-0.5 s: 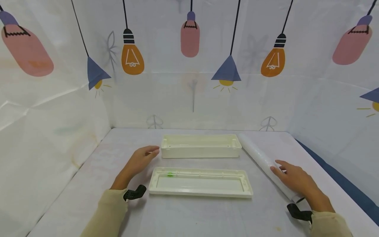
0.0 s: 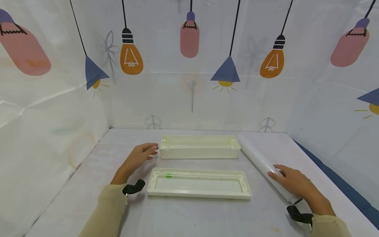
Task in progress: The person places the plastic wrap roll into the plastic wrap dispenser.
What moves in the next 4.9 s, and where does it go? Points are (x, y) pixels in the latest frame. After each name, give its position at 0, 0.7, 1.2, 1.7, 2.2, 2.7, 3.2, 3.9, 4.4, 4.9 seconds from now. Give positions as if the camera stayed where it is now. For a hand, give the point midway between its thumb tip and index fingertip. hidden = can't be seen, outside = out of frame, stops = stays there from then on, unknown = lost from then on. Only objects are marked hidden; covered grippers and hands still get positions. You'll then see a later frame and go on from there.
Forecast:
plastic wrap roll: (263, 164) (263, 164) (263, 164) (263, 164) (263, 164) (263, 166) (263, 165) (264, 166) (266, 158) (264, 151)

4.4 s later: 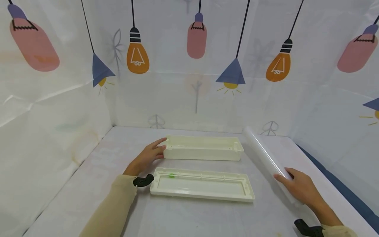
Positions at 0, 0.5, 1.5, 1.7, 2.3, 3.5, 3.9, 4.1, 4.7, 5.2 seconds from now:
plastic wrap roll: (269, 161) (268, 155) (259, 141) (256, 139) (249, 141) (235, 134) (229, 135) (227, 136) (218, 137) (214, 138)
right hand: (283, 174) (283, 171) (274, 160) (271, 158) (266, 161) (256, 150) (250, 149) (247, 149) (239, 145) (234, 143)

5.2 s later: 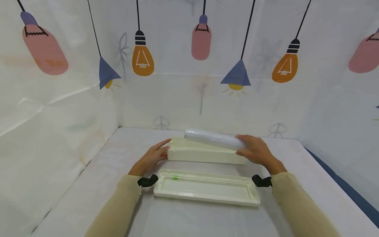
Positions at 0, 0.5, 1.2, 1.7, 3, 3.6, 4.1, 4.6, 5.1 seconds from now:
plastic wrap roll: (218, 140) (213, 142) (209, 142) (207, 142) (206, 145) stops
right hand: (239, 145) (234, 146) (228, 146) (224, 143) (221, 146) (220, 148) stops

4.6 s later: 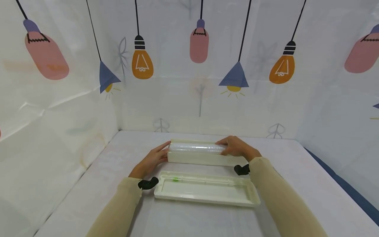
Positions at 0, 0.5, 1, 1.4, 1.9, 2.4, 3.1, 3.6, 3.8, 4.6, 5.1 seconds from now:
right hand: (220, 151) (219, 151) (219, 151) (221, 150) (230, 149) (232, 146) (246, 149) (249, 162) (250, 166) (251, 180) (250, 184)

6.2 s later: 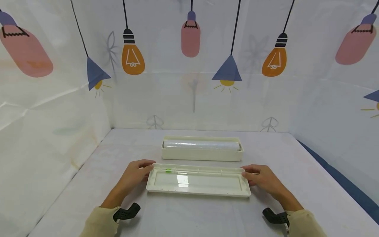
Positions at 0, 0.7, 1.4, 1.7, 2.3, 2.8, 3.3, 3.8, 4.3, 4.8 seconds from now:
cream plastic dispenser lid: (198, 180) (200, 175) (201, 171) (200, 170) (199, 167) (200, 166) (200, 164) (201, 162) (199, 159) (202, 156)
left hand: (153, 166) (154, 164) (153, 159) (152, 158) (152, 156) (153, 157) (153, 156) (152, 154) (151, 153) (154, 152)
right hand: (243, 173) (246, 166) (249, 162) (248, 162) (249, 161) (250, 160) (250, 159) (252, 158) (250, 156) (254, 153)

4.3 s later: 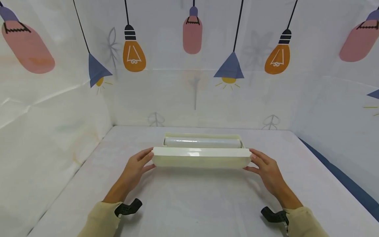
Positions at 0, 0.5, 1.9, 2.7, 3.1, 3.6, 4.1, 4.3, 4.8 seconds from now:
cream plastic dispenser lid: (201, 157) (204, 154) (203, 142) (202, 140) (202, 140) stops
left hand: (152, 151) (155, 149) (156, 140) (160, 140) (162, 142) (162, 142) (163, 143) stops
right hand: (252, 154) (256, 151) (252, 141) (248, 144) (247, 146) (246, 145) (244, 145) stops

